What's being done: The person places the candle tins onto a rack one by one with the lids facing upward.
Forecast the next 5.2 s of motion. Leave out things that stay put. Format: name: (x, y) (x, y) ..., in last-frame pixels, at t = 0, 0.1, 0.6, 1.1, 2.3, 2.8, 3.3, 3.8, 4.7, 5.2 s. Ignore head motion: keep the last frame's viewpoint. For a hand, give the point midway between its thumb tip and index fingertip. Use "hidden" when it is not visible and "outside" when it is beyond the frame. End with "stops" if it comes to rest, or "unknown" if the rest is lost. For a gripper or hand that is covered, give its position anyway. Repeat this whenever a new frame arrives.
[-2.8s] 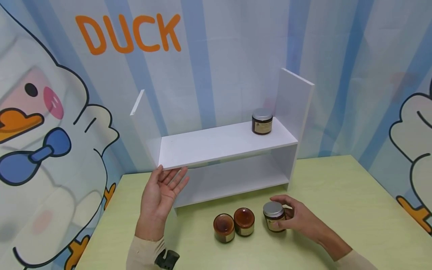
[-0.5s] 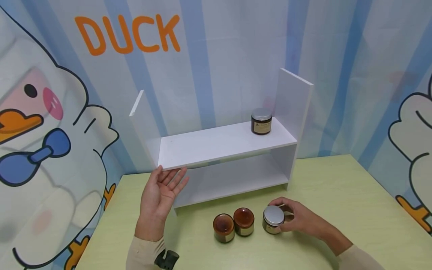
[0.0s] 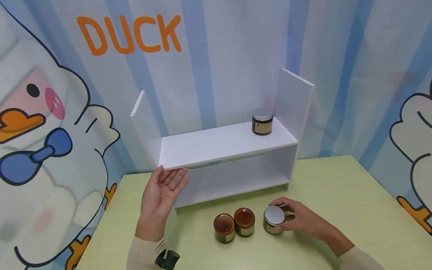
amber candle jar with silver lid: (274, 220) (274, 220) (274, 219) (274, 219) (273, 216) (273, 211) (274, 205) (272, 197) (269, 185) (265, 175)
right hand: (268, 210) (268, 210) (267, 210) (268, 210) (267, 206) (266, 201) (267, 195) (266, 187) (263, 177) (259, 168)

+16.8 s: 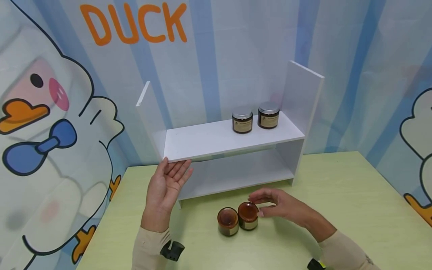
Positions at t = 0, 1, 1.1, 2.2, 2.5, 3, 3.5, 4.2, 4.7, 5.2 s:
amber candle jar with black lid: (248, 216) (248, 216) (248, 216) (248, 215) (249, 215) (251, 215) (255, 214) (258, 212) (259, 210) (259, 209)
right hand: (251, 199) (246, 204) (245, 204) (241, 209) (241, 209) (244, 208) (248, 207) (251, 203) (254, 199) (256, 197)

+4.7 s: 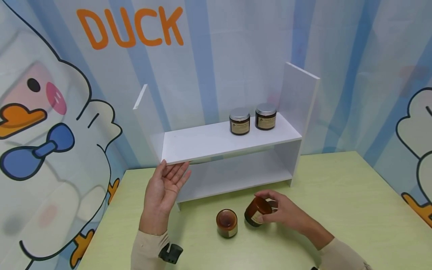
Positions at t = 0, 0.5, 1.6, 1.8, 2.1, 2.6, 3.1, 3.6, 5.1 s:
amber candle jar with black lid: (258, 211) (257, 210) (258, 209) (258, 208) (257, 208) (258, 207) (258, 206) (259, 205) (264, 204)

